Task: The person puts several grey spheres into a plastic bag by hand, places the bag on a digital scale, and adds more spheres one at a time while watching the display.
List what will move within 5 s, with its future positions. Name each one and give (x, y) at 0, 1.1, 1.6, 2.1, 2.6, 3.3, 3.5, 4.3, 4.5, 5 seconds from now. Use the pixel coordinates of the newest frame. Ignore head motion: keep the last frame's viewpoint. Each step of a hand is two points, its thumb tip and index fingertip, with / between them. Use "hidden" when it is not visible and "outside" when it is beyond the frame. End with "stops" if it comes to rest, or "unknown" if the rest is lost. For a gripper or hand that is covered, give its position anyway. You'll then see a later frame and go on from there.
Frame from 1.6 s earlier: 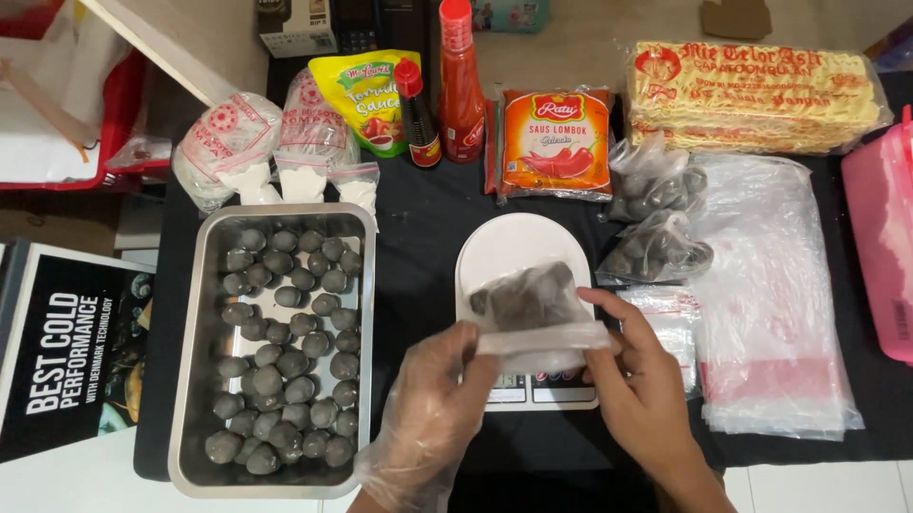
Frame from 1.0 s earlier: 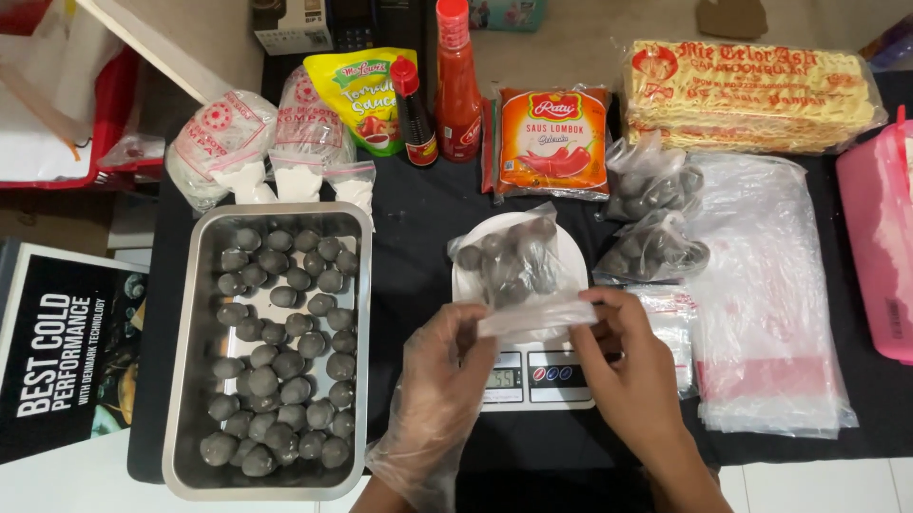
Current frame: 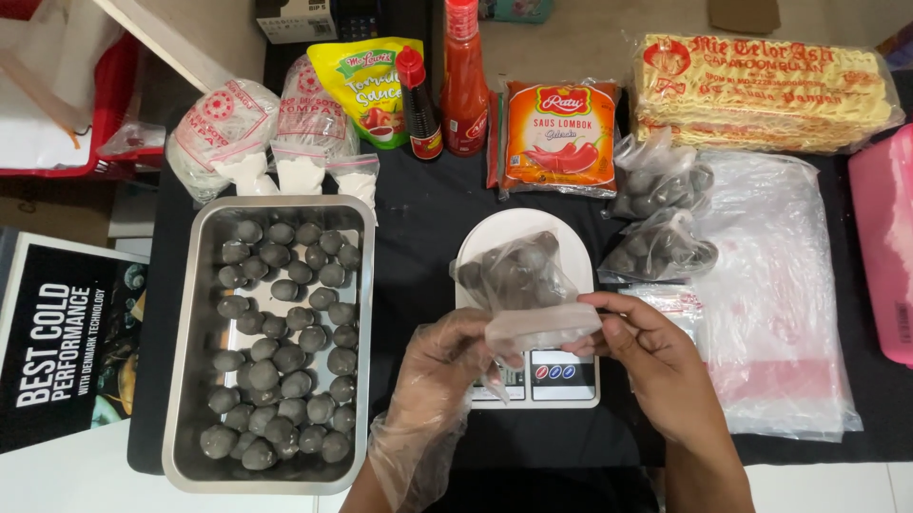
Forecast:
left hand: (492, 347)/(502, 336) (465, 333)/(467, 355) (483, 327)/(495, 324) (506, 357)/(510, 334) (493, 340)/(467, 373) (486, 351)/(493, 352) (484, 356)/(502, 350) (508, 372)/(500, 369) (507, 370)/(504, 368) (479, 353)/(477, 376)
right hand: (607, 321)/(582, 299) (579, 337)/(584, 342) (591, 325)/(596, 355) (565, 340)/(593, 317) (583, 335)/(587, 308) (583, 340)/(583, 318) (582, 334)/(576, 310) (613, 341)/(579, 308) (607, 336)/(582, 318) (585, 365)/(598, 362)

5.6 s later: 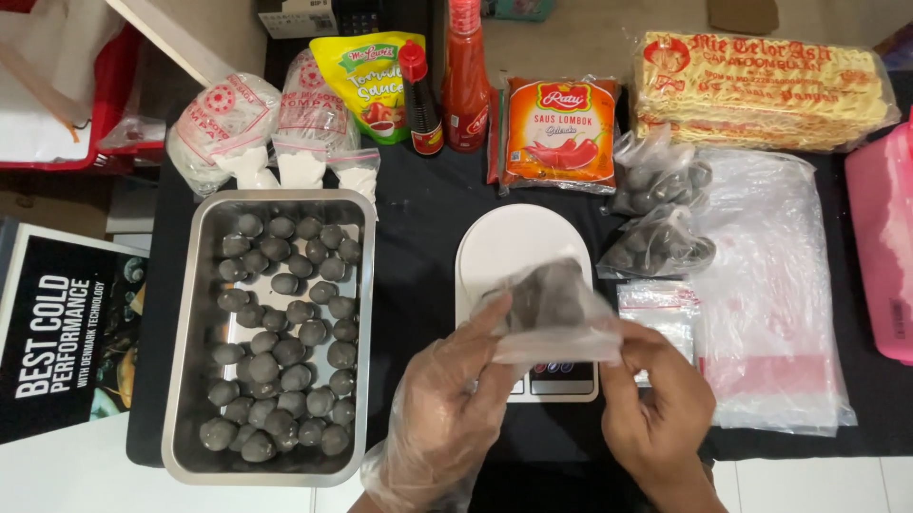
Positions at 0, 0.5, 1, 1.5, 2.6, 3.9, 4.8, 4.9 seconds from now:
clear plastic bag of grey spheres: (549, 306) (549, 284) (540, 266) (535, 267) (536, 273) (533, 289) (532, 272) (532, 270)
left hand: (517, 356)/(533, 345) (520, 353)/(510, 362) (495, 339)/(500, 338) (510, 362)/(487, 326) (514, 371)/(497, 370) (488, 378)/(491, 372) (501, 335)/(500, 348) (492, 341)/(491, 325)
right hand: (613, 347)/(611, 369) (603, 359)/(623, 395) (593, 349)/(611, 340) (592, 345)/(608, 345) (601, 354)/(594, 330) (572, 416)/(584, 400) (618, 329)/(602, 301) (609, 341)/(609, 306)

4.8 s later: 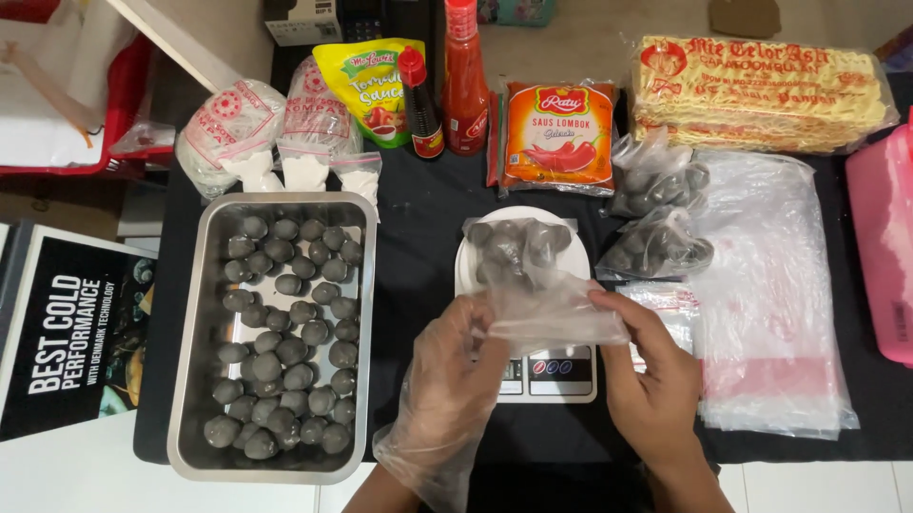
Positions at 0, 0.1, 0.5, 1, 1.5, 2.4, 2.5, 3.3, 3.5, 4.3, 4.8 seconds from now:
clear plastic bag of grey spheres: (526, 271) (526, 269) (520, 294) (515, 303) (513, 304) (514, 306) (514, 305) (513, 306) stops
left hand: (496, 333)/(495, 345) (488, 339)/(486, 323) (496, 384)/(468, 406) (474, 417)/(493, 365) (506, 425)/(511, 406) (556, 419)/(553, 385) (556, 416)/(544, 363) (546, 416)/(522, 399) (566, 420)/(551, 385) (534, 376)/(519, 383) (493, 406)/(490, 385)
right hand: (612, 327)/(596, 299) (603, 339)/(603, 304) (584, 391)/(600, 404) (568, 392)/(589, 391) (587, 387)/(604, 401) (574, 388)/(600, 404) (580, 384)/(602, 399) (587, 370)/(619, 393) (568, 387)/(596, 406) (564, 389)/(591, 407) (576, 387)/(606, 386)

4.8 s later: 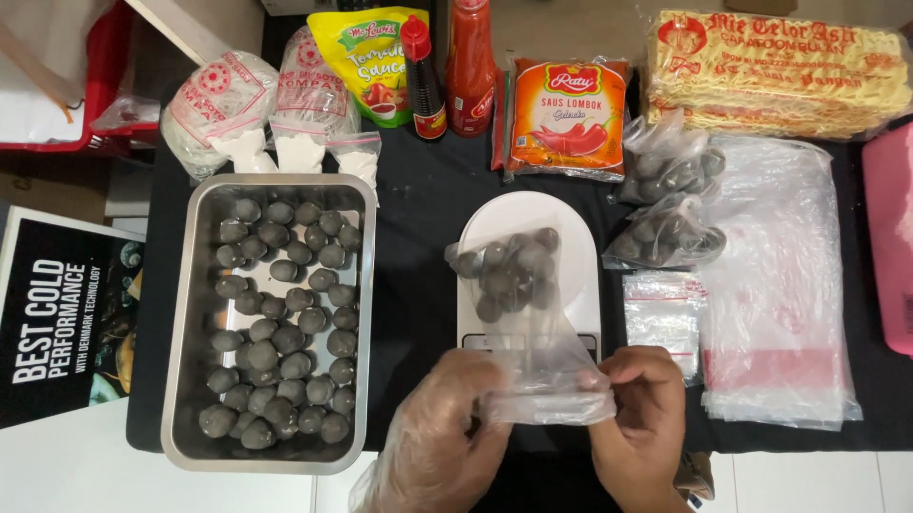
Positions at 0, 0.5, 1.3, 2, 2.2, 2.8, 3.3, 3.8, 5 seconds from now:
clear plastic bag of grey spheres: (524, 302) (528, 306) (535, 309) (542, 282) (540, 282) (536, 283) (537, 280) (538, 281) (535, 289)
left hand: (502, 400)/(500, 379) (533, 450)/(534, 430) (512, 405)/(499, 430) (504, 344)/(509, 307) (532, 401)/(526, 363) (490, 388)/(496, 386) (518, 406)/(503, 401) (501, 389)/(520, 379) (532, 373)/(555, 303)
right hand: (585, 379)/(616, 378) (597, 377)/(580, 372) (625, 403)/(616, 364) (636, 414)/(632, 372) (620, 385)/(623, 368) (589, 395)/(596, 388) (610, 389)/(621, 411) (608, 392)/(617, 419) (592, 474)/(559, 450)

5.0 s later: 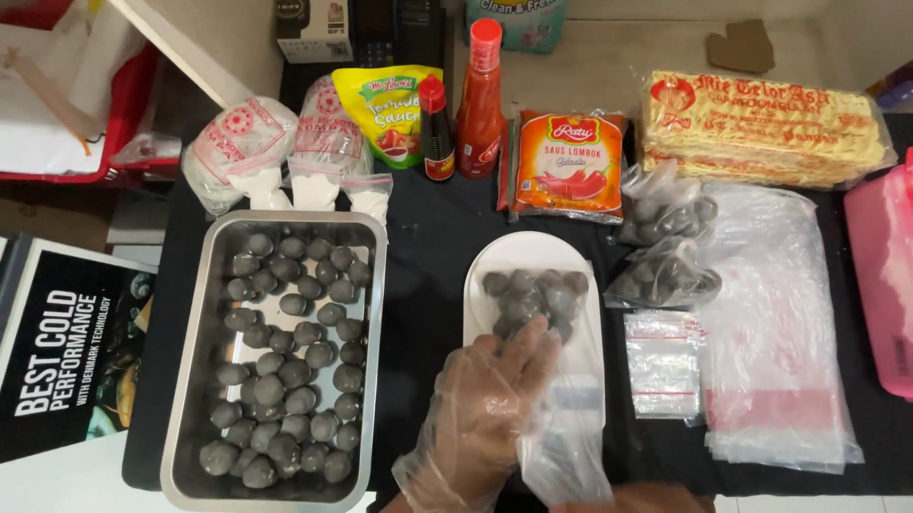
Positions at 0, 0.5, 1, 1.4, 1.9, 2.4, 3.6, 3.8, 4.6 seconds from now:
clear plastic bag of grey spheres: (539, 328) (554, 347) (551, 349) (544, 360) (543, 352) (546, 357) (547, 365) (548, 367) (614, 445)
left hand: (539, 413)/(559, 343) (559, 455)/(552, 420) (534, 450)/(531, 440) (510, 418)/(533, 434) (542, 425)/(569, 404) (538, 392)/(566, 394) (539, 509)/outside outside (573, 392)/(584, 358)
right hand: outside/(562, 492) (613, 458)/(668, 451) (616, 440)/(629, 424) (685, 440)/(685, 396) (620, 468)/(607, 448) outside outside outside (687, 494)/(691, 355)

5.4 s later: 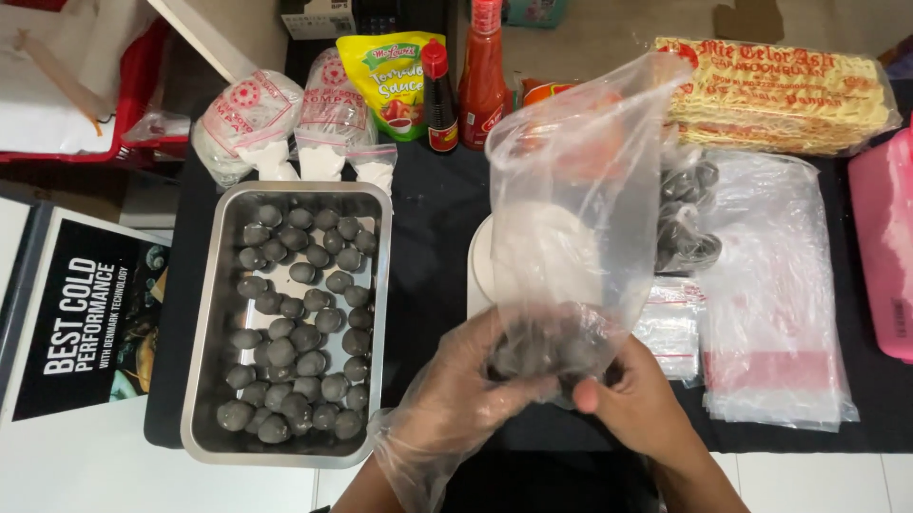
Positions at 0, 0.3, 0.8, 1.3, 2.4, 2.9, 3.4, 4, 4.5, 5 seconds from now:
clear plastic bag of grey spheres: (564, 299) (558, 295) (532, 315) (550, 318) (542, 332) (561, 334) (575, 298) (550, 305) (554, 305) (570, 326)
left hand: (561, 387)/(559, 323) (559, 377)/(547, 326) (543, 376)/(554, 319) (535, 369)/(542, 326) (543, 418)/(546, 350) (550, 420)/(553, 363) (496, 390)/(467, 387) (539, 366)/(514, 366) (476, 382)/(488, 331) (519, 413)/(466, 338)
right hand: (577, 390)/(562, 315) (555, 381)/(564, 295) (565, 352)/(544, 313) (584, 337)/(554, 305) (567, 357)/(537, 295) (607, 287)/(536, 262) (658, 213)/(577, 178) (641, 226)/(509, 228) (643, 264)/(565, 220) (649, 241)/(564, 218)

